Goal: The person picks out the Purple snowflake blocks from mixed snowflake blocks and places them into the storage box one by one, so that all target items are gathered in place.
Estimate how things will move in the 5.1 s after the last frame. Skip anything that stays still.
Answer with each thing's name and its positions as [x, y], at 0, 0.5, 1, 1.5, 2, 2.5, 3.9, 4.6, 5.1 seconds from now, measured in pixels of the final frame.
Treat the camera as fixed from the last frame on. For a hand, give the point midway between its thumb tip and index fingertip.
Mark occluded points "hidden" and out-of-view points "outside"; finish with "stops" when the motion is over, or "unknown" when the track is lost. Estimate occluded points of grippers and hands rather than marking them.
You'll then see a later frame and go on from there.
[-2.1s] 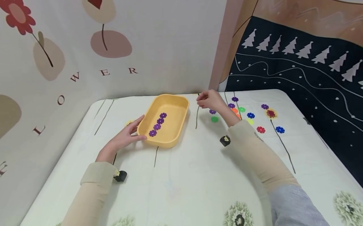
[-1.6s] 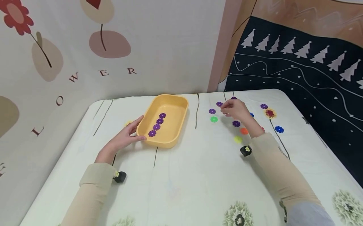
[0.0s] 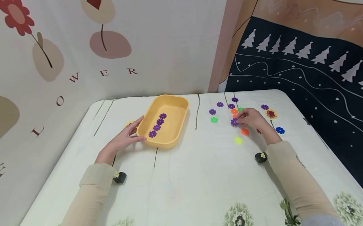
purple snowflake block: [235, 122] [224, 111] [205, 103] [183, 101] [167, 105] [165, 109] stops
right hand: [232, 119] [222, 109] [203, 101] [180, 99] [164, 103] [163, 108] [177, 98] [201, 101] [209, 107]

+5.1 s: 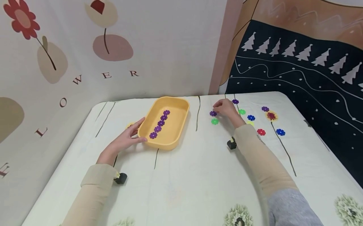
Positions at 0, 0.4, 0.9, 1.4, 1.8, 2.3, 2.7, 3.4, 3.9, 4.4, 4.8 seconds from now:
purple snowflake block: [213, 114] [213, 113] [212, 112] [198, 106] [181, 107] [162, 121] [158, 133] [161, 139] stops
right hand: [209, 108] [209, 113] [209, 110] [195, 103] [178, 104] [158, 118] [154, 129] [155, 134] [161, 119] [199, 101] [234, 96]

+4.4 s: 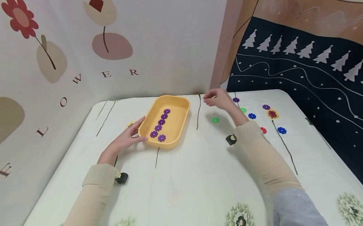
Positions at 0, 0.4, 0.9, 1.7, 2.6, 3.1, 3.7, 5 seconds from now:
purple snowflake block: [266, 107] [266, 107] [266, 107] [266, 107] [256, 101] [226, 96] [183, 105] [166, 131]
right hand: [199, 100] [235, 95] [260, 98] [263, 106] [254, 98] [224, 93] [179, 102] [159, 122]

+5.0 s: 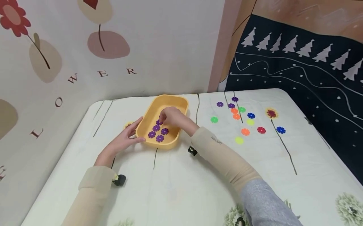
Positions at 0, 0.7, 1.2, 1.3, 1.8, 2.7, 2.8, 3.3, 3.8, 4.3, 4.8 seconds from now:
purple snowflake block: [220, 104] [220, 104] [220, 104] [220, 104] [221, 105] [190, 100] [181, 104] [166, 121] [168, 124] stops
right hand: [157, 123] [196, 91] [215, 98] [215, 101] [215, 104] [186, 98] [177, 101] [161, 119] [164, 122] [161, 108] [193, 91]

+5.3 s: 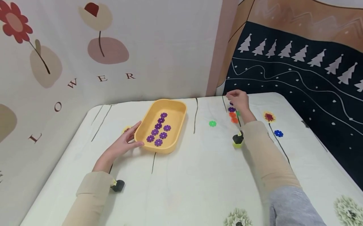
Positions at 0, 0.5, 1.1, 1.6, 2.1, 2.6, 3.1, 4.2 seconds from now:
purple snowflake block: [232, 109] [232, 109] [232, 109] [229, 105] [205, 100] [175, 108] [167, 116] [169, 122]
right hand: [223, 94] [230, 105] [230, 108] [228, 102] [203, 98] [173, 106] [163, 113] [184, 97]

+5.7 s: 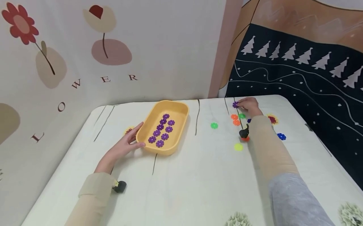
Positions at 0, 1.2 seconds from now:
purple snowflake block: [235, 105] [174, 109]
right hand: [234, 104] [171, 106]

